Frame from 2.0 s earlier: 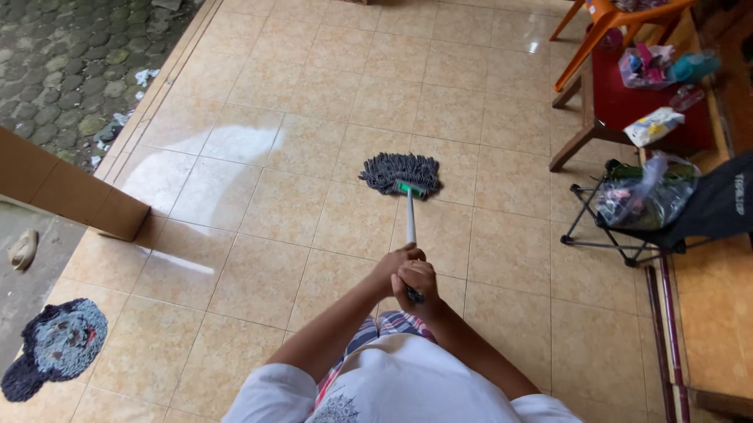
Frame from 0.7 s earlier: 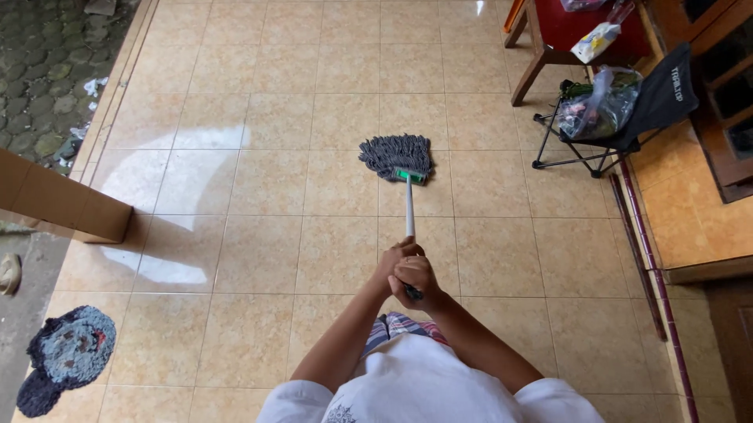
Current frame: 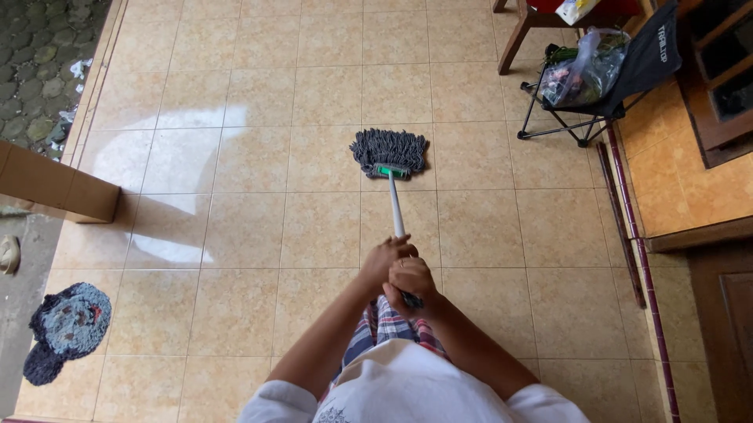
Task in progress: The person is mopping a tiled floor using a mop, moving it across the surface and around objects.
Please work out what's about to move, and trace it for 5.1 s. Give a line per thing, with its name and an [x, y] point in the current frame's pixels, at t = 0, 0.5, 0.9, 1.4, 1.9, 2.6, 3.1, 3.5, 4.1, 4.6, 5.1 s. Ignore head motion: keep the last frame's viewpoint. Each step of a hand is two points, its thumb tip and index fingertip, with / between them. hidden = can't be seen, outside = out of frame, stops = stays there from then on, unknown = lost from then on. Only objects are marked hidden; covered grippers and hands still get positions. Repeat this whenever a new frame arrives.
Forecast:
grey string mop with green head and white handle: [391, 175] [445, 198] [471, 209] [465, 220] [468, 186] [538, 123] [575, 142] [598, 169] [658, 230] [675, 365] [701, 364]
left hand: [410, 266]/[413, 262] [468, 275]/[464, 262] [488, 286]/[480, 280] [478, 305]/[474, 299] [484, 278]/[470, 262] [515, 199]/[522, 193] [513, 198]/[524, 195] [515, 240]/[515, 232] [566, 304]/[581, 314] [579, 403]/[595, 405] [581, 380]/[586, 380]
right hand: [390, 284]/[398, 288] [448, 287]/[462, 298] [465, 306]/[473, 315] [456, 329]/[456, 330] [453, 285]/[461, 301] [495, 164]/[500, 179] [494, 155]/[495, 164] [480, 207]/[487, 223] [553, 290]/[556, 308] [568, 394]/[567, 412] [567, 385]/[575, 413]

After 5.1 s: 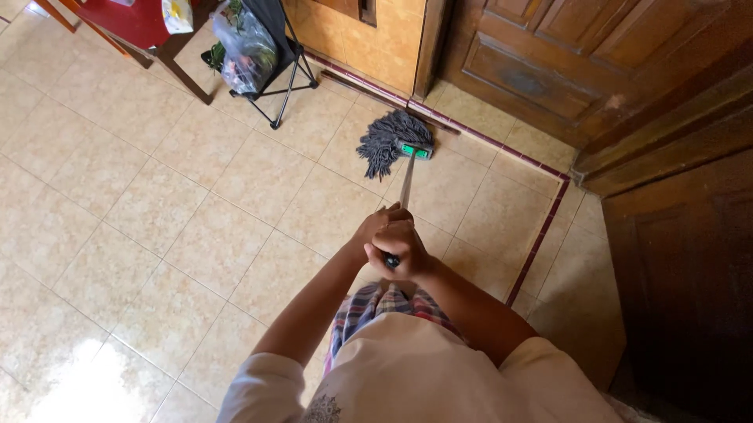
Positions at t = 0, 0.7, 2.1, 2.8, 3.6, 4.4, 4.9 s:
grey string mop with green head and white handle: [413, 154] [380, 118] [262, 37] [250, 99] [260, 124] [364, 107] [391, 104]
left hand: [405, 231]/[408, 227] [414, 199]/[412, 198] [338, 84]/[329, 85] [368, 115]/[360, 111] [358, 150]/[353, 154] [428, 135]/[425, 134] [453, 118]/[450, 119]
right hand: [370, 247]/[390, 255] [393, 228]/[405, 230] [356, 28]/[360, 30] [384, 93]/[387, 84] [382, 135]/[384, 126] [477, 101]/[477, 90] [495, 96]/[495, 87]

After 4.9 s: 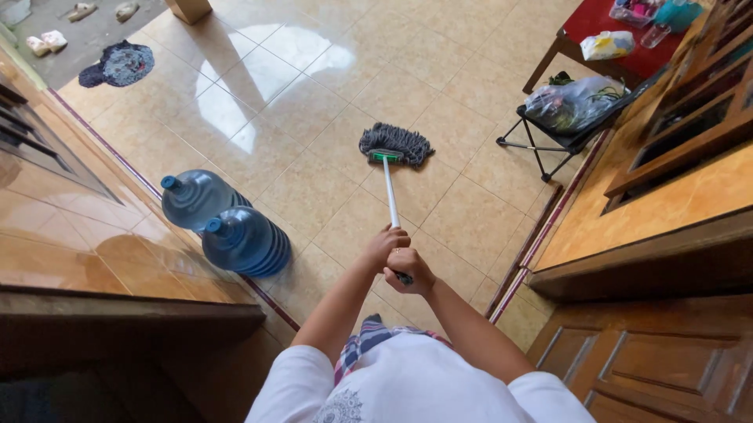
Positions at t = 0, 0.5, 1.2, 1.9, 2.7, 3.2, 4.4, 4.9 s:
grey string mop with green head and white handle: [385, 159] [393, 237] [396, 253] [330, 252] [316, 270] [333, 314] [289, 345] [382, 304]
left hand: [407, 256]/[405, 251] [451, 317]/[461, 305] [435, 351]/[430, 342] [359, 359]/[361, 351] [338, 368]/[339, 362] [338, 403]/[334, 396] outside [332, 407]/[334, 398]
right hand: [388, 270]/[400, 272] [443, 334]/[457, 337] [418, 381]/[433, 383] [324, 377]/[335, 385] [296, 400]/[309, 407] outside outside [265, 415]/outside

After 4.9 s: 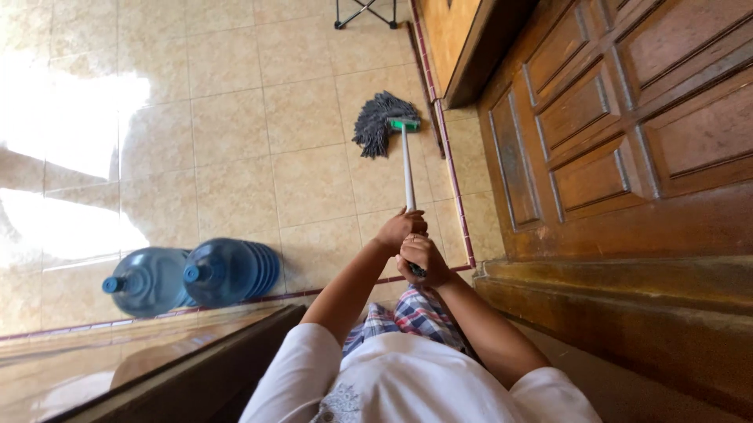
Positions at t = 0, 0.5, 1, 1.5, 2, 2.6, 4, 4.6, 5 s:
grey string mop with green head and white handle: [404, 127] [397, 78] [420, 68] [362, 45] outside outside outside outside outside
left hand: [427, 242]/[423, 237] [437, 177]/[438, 170] [462, 161]/[459, 153] [426, 128]/[423, 125] [383, 70]/[378, 64] [359, 12]/[357, 5] outside outside outside
right hand: [400, 257]/[406, 260] [431, 159]/[432, 163] [473, 148]/[481, 151] [430, 118]/[435, 121] [372, 39]/[382, 43] outside outside outside outside

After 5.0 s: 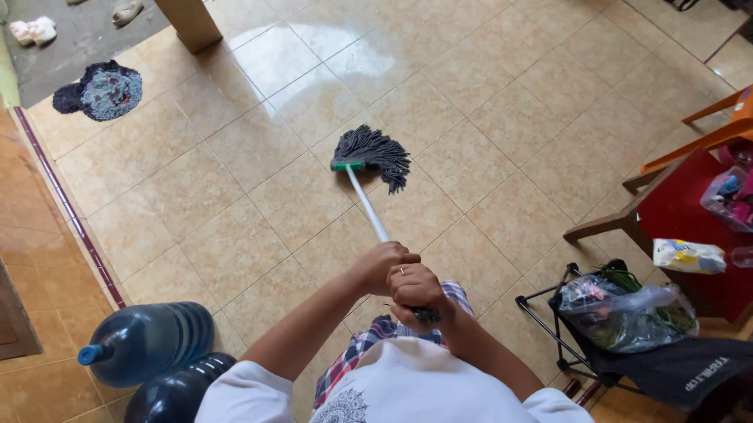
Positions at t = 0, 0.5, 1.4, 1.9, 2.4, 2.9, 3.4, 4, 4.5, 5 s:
grey string mop with green head and white handle: [348, 168] [348, 92] [352, 11] outside outside outside outside outside outside outside
left hand: [410, 286]/[408, 273] [396, 190]/[394, 181] [396, 101]/[397, 105] [382, 79]/[381, 76] [371, 23]/[368, 14] outside outside outside outside outside
right hand: [397, 305]/[409, 305] [387, 190]/[393, 191] [397, 76]/[400, 79] [372, 49]/[378, 52] outside outside outside outside outside outside

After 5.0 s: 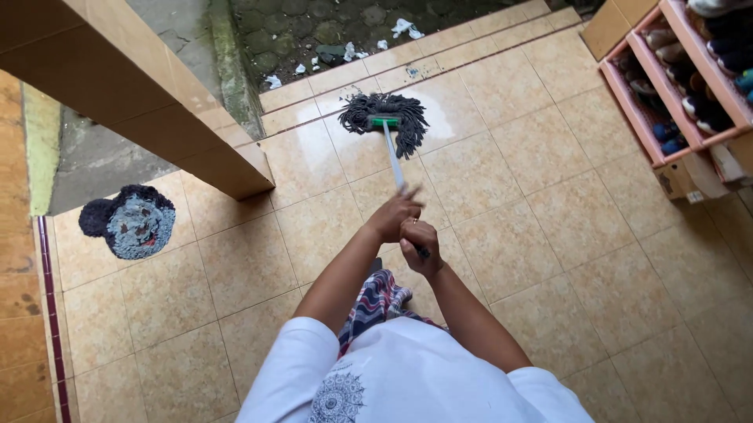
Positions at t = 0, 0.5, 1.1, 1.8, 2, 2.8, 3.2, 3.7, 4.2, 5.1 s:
grey string mop with green head and white handle: [385, 123] [331, 147] [289, 183] [273, 160] [248, 131] [238, 151] [254, 147] [230, 143] [232, 125] [274, 162]
left hand: [414, 226]/[412, 219] [412, 260]/[403, 251] [379, 242]/[375, 238] [359, 245]/[354, 238] [330, 213]/[320, 196] [334, 246]/[337, 222] [323, 258]/[334, 231] [301, 255]/[315, 225] [319, 240]/[314, 210] [337, 268]/[346, 243]
right hand: [401, 240]/[408, 243] [421, 289]/[431, 287] [372, 258]/[379, 257] [337, 265]/[343, 266] [303, 230]/[309, 235] [294, 262]/[292, 258] [270, 269]/[274, 273] [244, 258]/[247, 261] [255, 246]/[255, 251] [280, 272]/[279, 281]

